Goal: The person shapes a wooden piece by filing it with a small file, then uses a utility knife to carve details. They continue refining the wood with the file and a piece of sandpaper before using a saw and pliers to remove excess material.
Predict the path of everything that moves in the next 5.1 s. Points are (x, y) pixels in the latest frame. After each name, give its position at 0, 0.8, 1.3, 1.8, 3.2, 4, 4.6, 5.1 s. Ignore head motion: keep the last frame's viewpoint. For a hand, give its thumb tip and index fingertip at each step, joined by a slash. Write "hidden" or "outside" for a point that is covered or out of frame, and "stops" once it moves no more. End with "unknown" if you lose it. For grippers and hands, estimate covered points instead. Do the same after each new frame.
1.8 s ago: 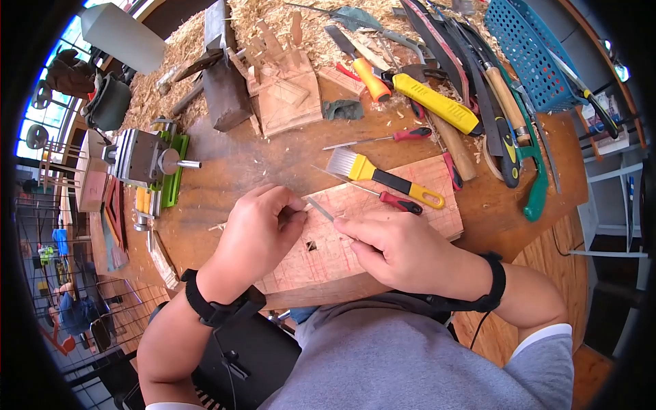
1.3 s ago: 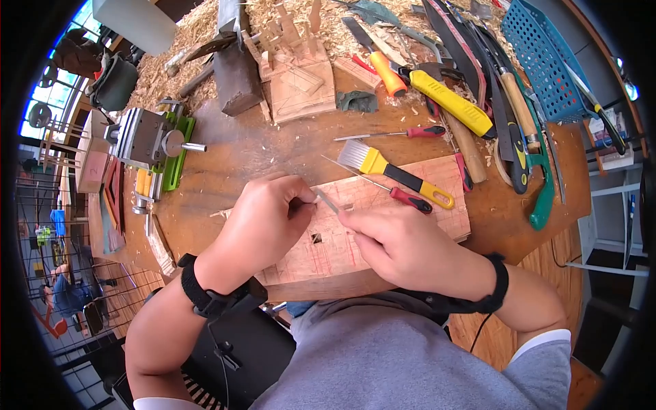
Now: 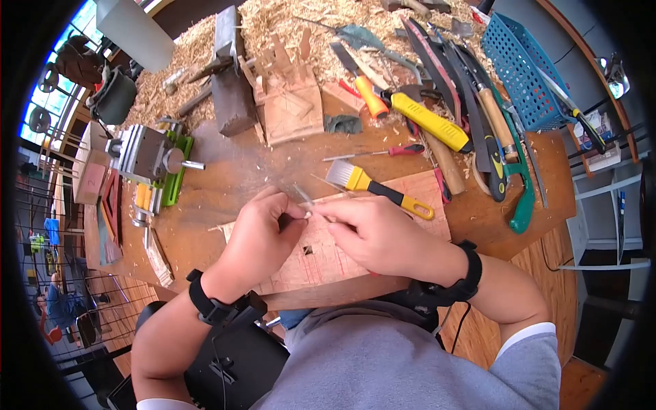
carved pale wooden piece: (305, 216) (296, 172) (241, 199) (265, 186) (282, 157) (283, 168) (303, 158) (290, 162)
flat needle file with red handle: (310, 202) (323, 103) hidden hidden (354, 236) stops
small gray-green sandpaper piece: (342, 124) (342, 124) (342, 124) (342, 124) (309, 145) (325, 123) (350, 84) (333, 124)
left hand: (299, 221)/(295, 219) (294, 156)/(308, 151) (238, 152)/(284, 184) (226, 137)/(257, 135) (289, 163)/(287, 157) (298, 174)/(292, 149) (294, 165)/(311, 169) (272, 156)/(302, 156)
right hand: (334, 226)/(318, 207) (316, 108)/(314, 138) (344, 239)/(325, 220) (284, 240)/(291, 207) (299, 139)/(297, 129) (313, 112)/(307, 111) (349, 71)/(341, 79) (327, 113)/(313, 115)

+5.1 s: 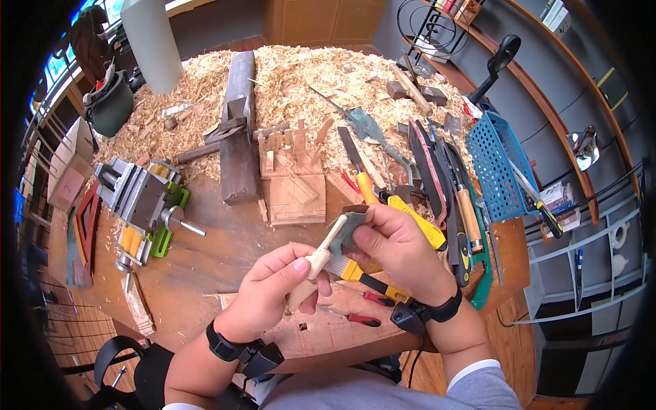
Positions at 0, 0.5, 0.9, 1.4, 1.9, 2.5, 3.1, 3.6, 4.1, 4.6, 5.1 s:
carved pale wooden piece: (316, 264) (316, 267) (309, 263) (319, 268) (317, 287) (310, 269) (306, 263) (311, 263) (297, 263) (291, 262) (286, 259)
small gray-green sandpaper piece: (348, 230) (345, 246) (341, 248) (336, 255) (332, 273) (407, 183) (345, 243) (350, 249) (356, 240) (367, 224) (372, 223)
left hand: (302, 259)/(325, 259) (303, 261)/(322, 270) (299, 258)/(318, 267) (312, 267)/(324, 274) (324, 293)/(322, 286) (309, 278)/(314, 276) (317, 277)/(312, 253) (317, 278)/(311, 254) (305, 273)/(316, 254) (284, 254)/(308, 242) (268, 234)/(292, 229)
right hand: (356, 231)/(341, 227) (349, 247)/(327, 235) (354, 241)/(333, 222) (345, 256)/(332, 237) (341, 271)/(344, 262) (419, 185)/(406, 187) (359, 227)/(345, 224) (357, 238)/(342, 237) (348, 257)/(339, 211) (359, 232)/(356, 208) (362, 226)/(368, 198)

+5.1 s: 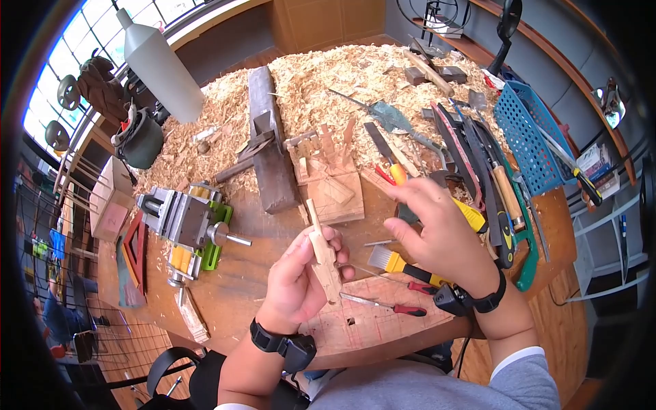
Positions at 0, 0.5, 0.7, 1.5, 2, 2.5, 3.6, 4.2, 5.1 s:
carved pale wooden piece: (324, 258) (333, 242) (329, 248) (352, 231) (368, 237) (359, 245) (371, 265) (339, 240) (345, 282)
flat needle file with red handle: (387, 306) (387, 306) (387, 306) (387, 306) (387, 306) (387, 306) (378, 278) (399, 279) (405, 288)
pointed needle file with red handle: (405, 284) (405, 284) (405, 284) (405, 284) (405, 284) (405, 284) (405, 284) (405, 284) (357, 298)
left hand: (305, 238)/(327, 230) (311, 241)/(316, 222) (320, 249)/(317, 228) (314, 245)/(322, 232) (337, 259)/(333, 249) (360, 276)/(361, 241) (371, 298)/(379, 251) (346, 273)/(355, 227) (346, 303)/(350, 277)
right hand: (394, 219)/(396, 190) (359, 275)/(363, 261) (361, 276)/(363, 263) (386, 230)/(382, 214) (392, 233)/(381, 206) (389, 239)/(382, 192) (411, 293)/(388, 280) (421, 293)/(407, 279) (393, 319)/(369, 300)

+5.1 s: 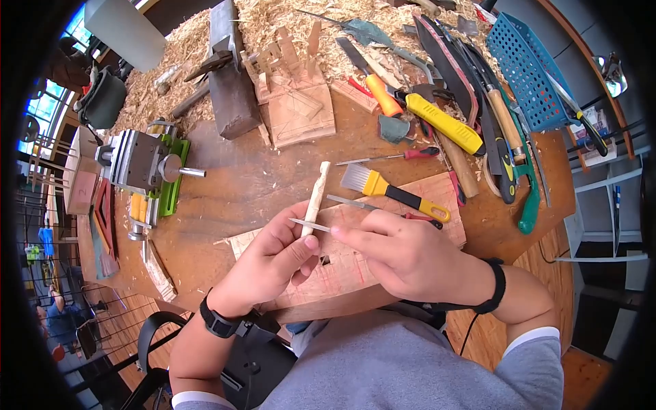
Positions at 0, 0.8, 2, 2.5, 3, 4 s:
pointed needle file with red handle: (326, 229) (307, 225) (315, 230) (317, 232) (328, 215) (326, 234)
left hand: (314, 236)/(320, 205) (316, 236)/(325, 210) (323, 248)/(326, 211) (323, 248)/(320, 211) (327, 244)/(322, 208) (322, 238)/(318, 208)
right hand: (374, 256)/(341, 230) (357, 253)/(324, 232) (358, 252)/(325, 236) (357, 255)/(327, 236) (371, 236)/(339, 213) (369, 255)/(339, 233)

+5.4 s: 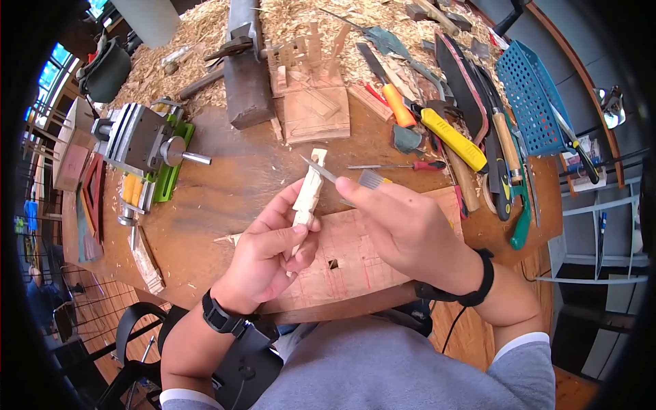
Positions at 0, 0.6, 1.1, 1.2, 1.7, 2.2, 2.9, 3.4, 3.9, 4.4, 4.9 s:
carved pale wooden piece: (306, 200) (317, 179) (314, 175) (313, 176) (316, 183) (321, 185) (315, 212) (322, 233) (322, 235) (334, 235) (338, 233)
pointed needle file with red handle: (331, 177) (326, 182) (321, 183) (323, 186) (316, 201) (325, 196) (431, 171) (341, 228) (335, 219) (345, 238) (347, 232)
left hand: (304, 225)/(312, 186) (315, 207)/(318, 162) (306, 193)/(310, 159) (306, 195)/(313, 165) (314, 207)/(312, 189) (320, 211)/(316, 195) (308, 233)/(305, 221) (316, 252)/(305, 246) (317, 253)/(303, 250) (327, 266)/(319, 253) (326, 262)/(328, 244)
right hand: (368, 218)/(337, 185) (362, 211)/(335, 176) (364, 210)/(330, 175) (363, 211)/(328, 179) (359, 222)/(327, 190) (366, 223)/(335, 189) (447, 191)/(443, 176) (378, 266)/(355, 240) (368, 260)/(351, 235) (382, 269)/(359, 241) (382, 258)/(358, 232)

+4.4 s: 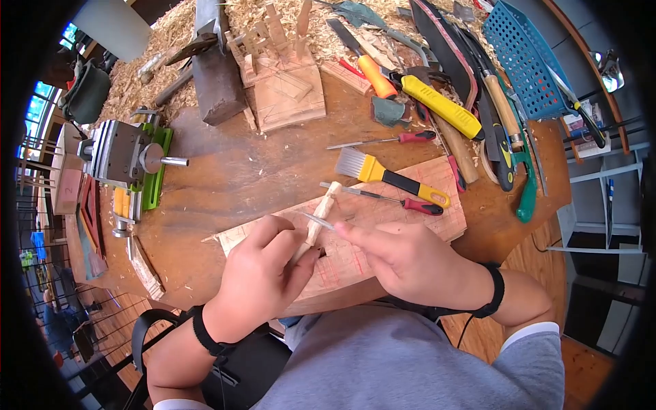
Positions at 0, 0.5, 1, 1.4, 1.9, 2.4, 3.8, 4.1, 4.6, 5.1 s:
carved pale wooden piece: (317, 222) (320, 219) (319, 220) (320, 222) (319, 217) (272, 170) (267, 175) (257, 169) (270, 167) (281, 167)
pointed needle file with red handle: (329, 224) (330, 217) (329, 207) (325, 215) (325, 193) (430, 177) stops
yellow utility knife: (440, 106) (440, 106) (440, 106) (440, 106) (440, 106) (439, 105) (336, 208) (336, 191) (342, 186) (321, 212)
left hand: (313, 255)/(302, 243) (311, 252)/(310, 232) (311, 251)/(310, 235) (311, 251)/(308, 236) (309, 249)/(306, 236) (291, 198)/(292, 154) (249, 167)/(281, 158) (241, 161)/(273, 153) (256, 172)/(282, 151) (297, 221)/(291, 154)
right hand: (371, 254)/(342, 227) (370, 243)/(338, 217) (371, 241)/(344, 214) (365, 249)/(336, 223) (371, 228)/(342, 202) (463, 148)/(464, 139) (312, 202)/(296, 184) (326, 196)/(297, 143) (312, 194)/(310, 158) (312, 227)/(299, 182)

